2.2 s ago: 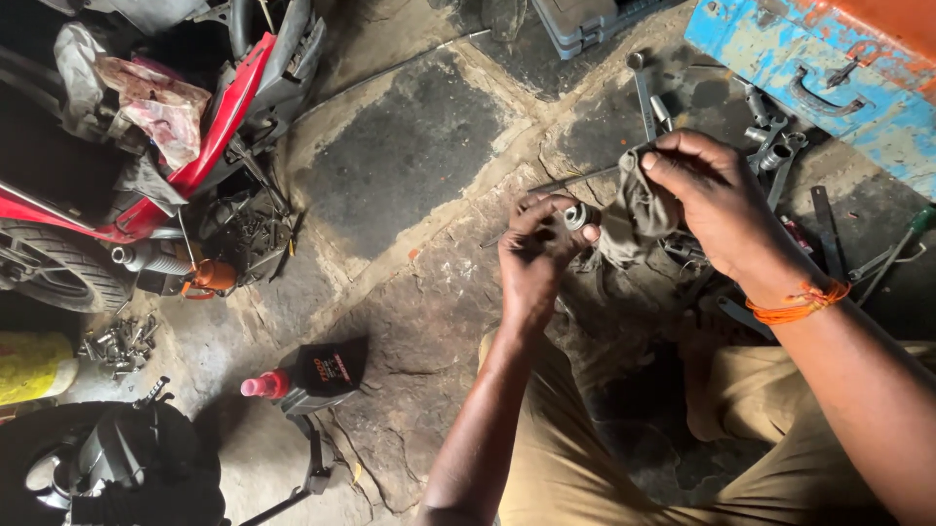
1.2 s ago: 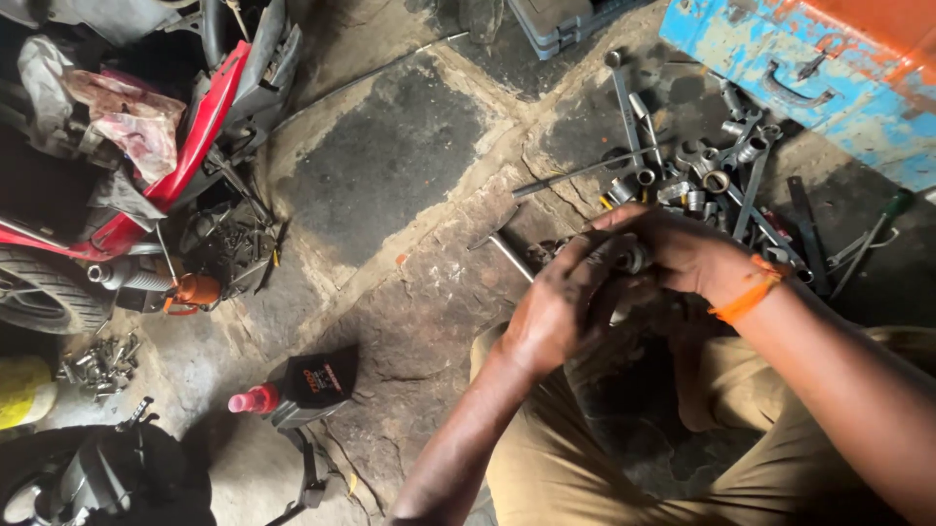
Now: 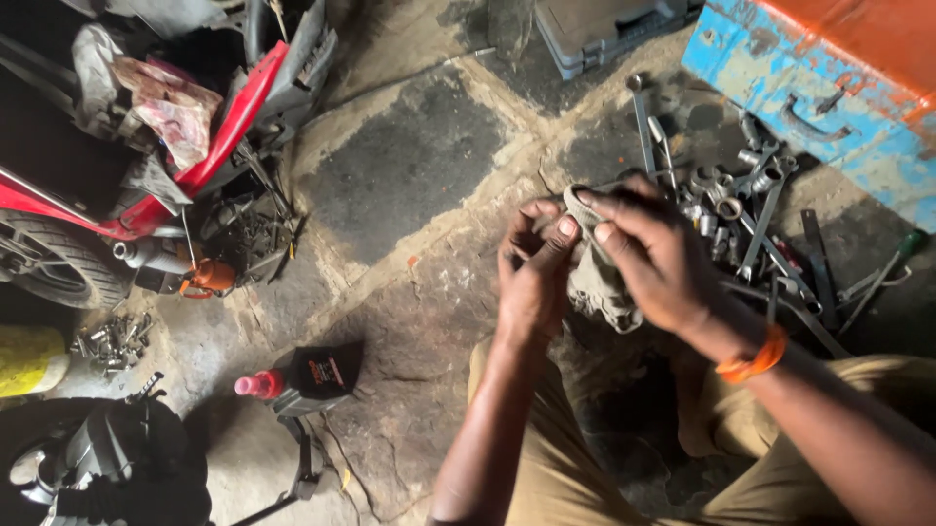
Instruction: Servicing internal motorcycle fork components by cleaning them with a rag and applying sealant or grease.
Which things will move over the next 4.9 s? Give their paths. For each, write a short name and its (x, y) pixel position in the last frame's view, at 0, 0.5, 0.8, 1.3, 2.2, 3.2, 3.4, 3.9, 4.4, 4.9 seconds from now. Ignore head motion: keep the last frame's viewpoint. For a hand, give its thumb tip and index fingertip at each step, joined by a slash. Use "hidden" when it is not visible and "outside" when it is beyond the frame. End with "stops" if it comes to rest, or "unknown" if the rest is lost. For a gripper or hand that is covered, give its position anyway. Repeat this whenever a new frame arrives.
small threaded metal fork cap: (581, 202) (572, 187) (589, 201) (592, 209) (597, 224) (559, 210) (541, 202) (576, 218) (588, 216) (589, 215)
grey cloth rag: (597, 267) (592, 266) (607, 279) (603, 259) (644, 226) (599, 257) (584, 257) (644, 239) (603, 264) (620, 253)
left hand: (575, 230)/(564, 210) (552, 197)/(563, 182) (574, 213)/(585, 183) (602, 239)/(575, 188) (600, 252)/(590, 198) (556, 221)/(559, 196) (536, 211)/(535, 190) (572, 238)/(565, 195) (582, 239)/(578, 188) (599, 250)/(587, 198)
right hand: (593, 235)/(578, 206) (610, 254)/(597, 222) (641, 223)/(631, 188) (614, 240)/(601, 228) (681, 214)/(675, 183) (615, 262)/(617, 263) (629, 245)/(623, 247) (698, 191)/(671, 193) (625, 263)/(616, 228) (611, 271)/(607, 230)

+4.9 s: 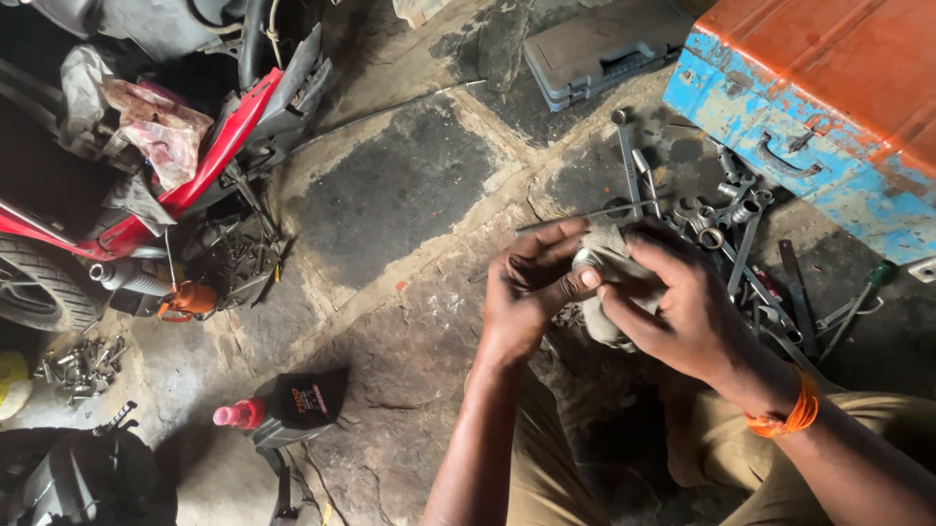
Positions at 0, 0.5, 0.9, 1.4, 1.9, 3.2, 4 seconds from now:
small threaded metal fork cap: (581, 241) (582, 240) (579, 236) (602, 251) hidden (605, 262) (620, 268)
grey cloth rag: (611, 278) (609, 266) (622, 275) (629, 259) (619, 263) (627, 257) (633, 262)
left hand: (593, 274)/(579, 224) (568, 252)/(575, 219) (552, 248)/(579, 218) (612, 270)/(600, 227) (594, 281)/(606, 234) (596, 273)/(600, 262) (611, 302)/(613, 260)
right hand: (603, 295)/(599, 255) (599, 295)/(602, 255) (624, 289)/(617, 251) (640, 260)/(638, 228) (636, 262)/(633, 231) (634, 275)/(639, 245) (645, 282)/(661, 247)

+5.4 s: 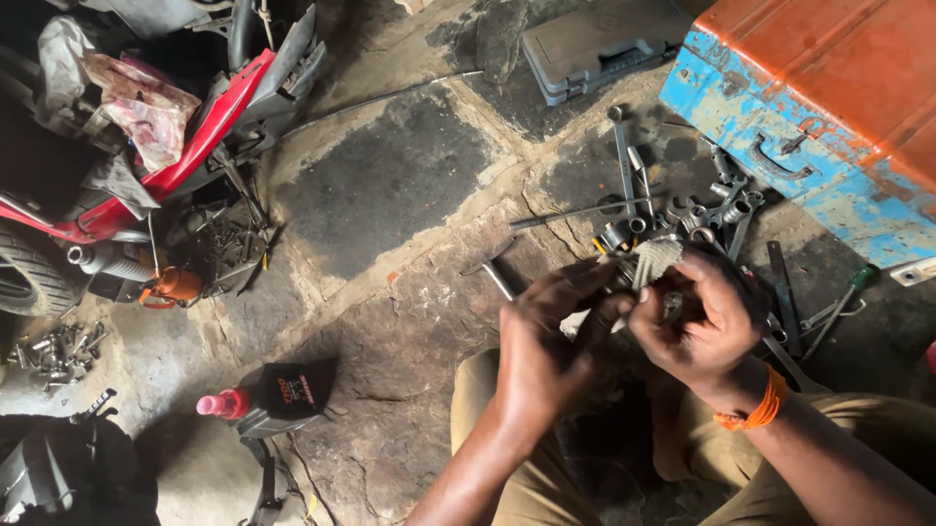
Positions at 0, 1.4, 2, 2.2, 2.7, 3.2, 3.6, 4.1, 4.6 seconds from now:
small threaded metal fork cap: (624, 272) (608, 274) (614, 272) (603, 275) (598, 299) (592, 323) (578, 305) (568, 291) (556, 288)
grey cloth rag: (646, 266) (640, 266) (641, 262) (634, 257) (616, 301) (593, 291) (604, 279) (615, 273) (635, 244)
left hand: (618, 305)/(609, 269) (601, 302)/(595, 271) (614, 348)/(611, 277) (601, 347)/(611, 291) (590, 378)/(614, 338) (593, 349)/(571, 317) (577, 333)/(556, 307) (570, 313)/(549, 285) (556, 312)/(539, 283)
right hand: (647, 291)/(663, 252) (634, 291)/(654, 251) (643, 288)/(661, 248) (638, 281)/(653, 236) (608, 291)/(606, 273) (609, 281)/(604, 265) (624, 285)/(616, 250) (625, 256)/(625, 239) (685, 212)/(666, 203)

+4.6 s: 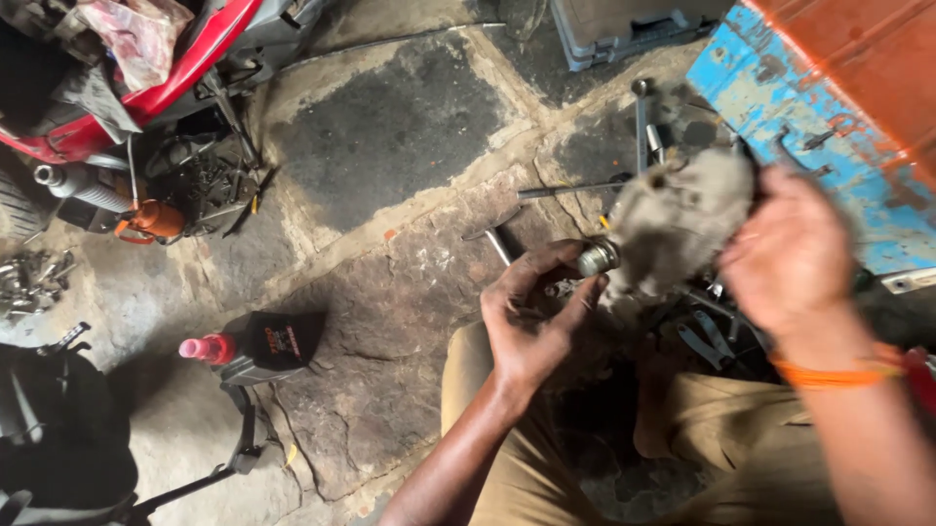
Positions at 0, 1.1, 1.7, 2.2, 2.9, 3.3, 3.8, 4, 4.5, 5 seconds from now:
small threaded metal fork cap: (597, 257) (604, 260) (617, 280) (627, 297) (613, 287) (613, 299) (607, 284) (613, 292) (613, 280) (615, 278)
grey cloth rag: (677, 222) (663, 249) (669, 273) (641, 257) (674, 277) (658, 299) (646, 292) (657, 298) (710, 236) (673, 281)
left hand: (593, 282)/(579, 251) (600, 289)/(584, 255) (623, 310)/(615, 273) (617, 332)/(612, 295) (599, 308)/(594, 264) (598, 304)/(605, 274) (602, 298)/(604, 274) (603, 305)/(605, 276) (595, 294)/(600, 266) (603, 293)/(611, 265)
right hand: (738, 193)/(720, 182) (672, 240)/(638, 226) (651, 285)/(678, 275) (659, 239)/(640, 223) (684, 268)/(659, 232) (663, 308)/(642, 259) (630, 329)/(621, 274) (646, 329)/(638, 259) (797, 194)/(751, 209) (716, 263)/(671, 239)

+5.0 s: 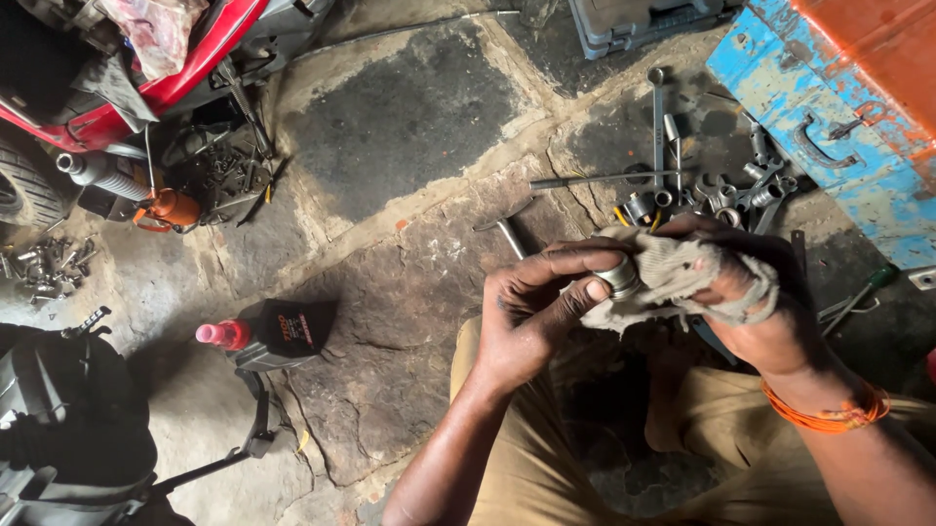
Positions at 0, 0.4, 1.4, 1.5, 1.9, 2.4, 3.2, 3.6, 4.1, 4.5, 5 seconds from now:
small threaded metal fork cap: (616, 275) (607, 275) (604, 253) (603, 252) (633, 238) (626, 257) (687, 240) hidden hidden hidden hidden
grey cloth rag: (676, 278) (660, 297) (619, 269) (597, 263) (593, 273) (585, 277) (599, 274) stops
white and red sealant tube: hidden hidden hidden hidden hidden hidden (798, 278) (798, 278) (796, 292) (797, 287) (785, 180)
left hand: (603, 290)/(612, 261) (605, 283)/(606, 257) (601, 276)/(593, 241) (594, 266)/(580, 233) (579, 268)/(582, 255) (608, 260)/(602, 251) (592, 220)/(577, 237) (672, 266)/(676, 272) (631, 247)/(635, 274) (639, 259)/(642, 274) (614, 235)/(616, 247)
right hand: (721, 259)/(675, 234) (655, 296)/(641, 273) (704, 256)/(688, 223) (686, 258)/(674, 221) (660, 251)/(642, 220) (638, 260)/(625, 240) (706, 259)/(690, 239) (720, 281)/(718, 275) (789, 290)/(793, 294) (791, 288)/(808, 277) (804, 194)/(799, 172)

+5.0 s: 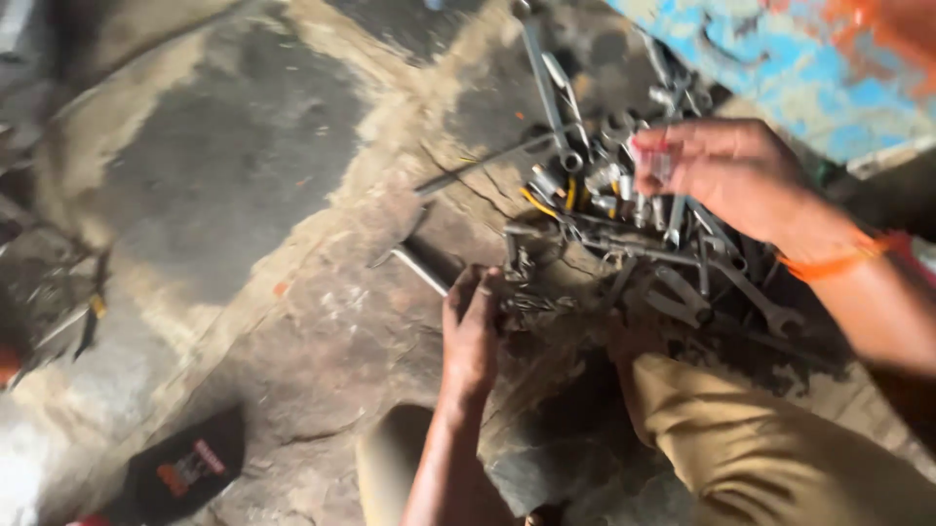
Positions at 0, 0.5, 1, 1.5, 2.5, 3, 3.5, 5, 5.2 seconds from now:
small threaded metal fork cap: hidden hidden hidden (538, 386) (517, 349) (509, 335) (521, 315) (519, 372) (531, 363)
white and red sealant tube: (654, 158) (568, 267) (575, 284) (571, 290) (577, 287) (619, 257) (639, 252) (622, 326) (618, 358)
left hand: (494, 270)/(504, 277) (515, 336)/(513, 309) (509, 328)/(531, 331) (499, 336)/(519, 327) (500, 331)/(522, 335) (475, 305)/(501, 294) (510, 337)/(505, 297) (566, 390)/(518, 352) (568, 383)/(512, 352)
right hand: (678, 171)/(666, 146) (565, 281)/(554, 273) (571, 319)/(560, 306) (567, 333)/(555, 324) (569, 324)/(554, 308) (624, 282)/(616, 273) (630, 265)/(632, 264) (594, 354)/(584, 333) (588, 378)/(579, 354)

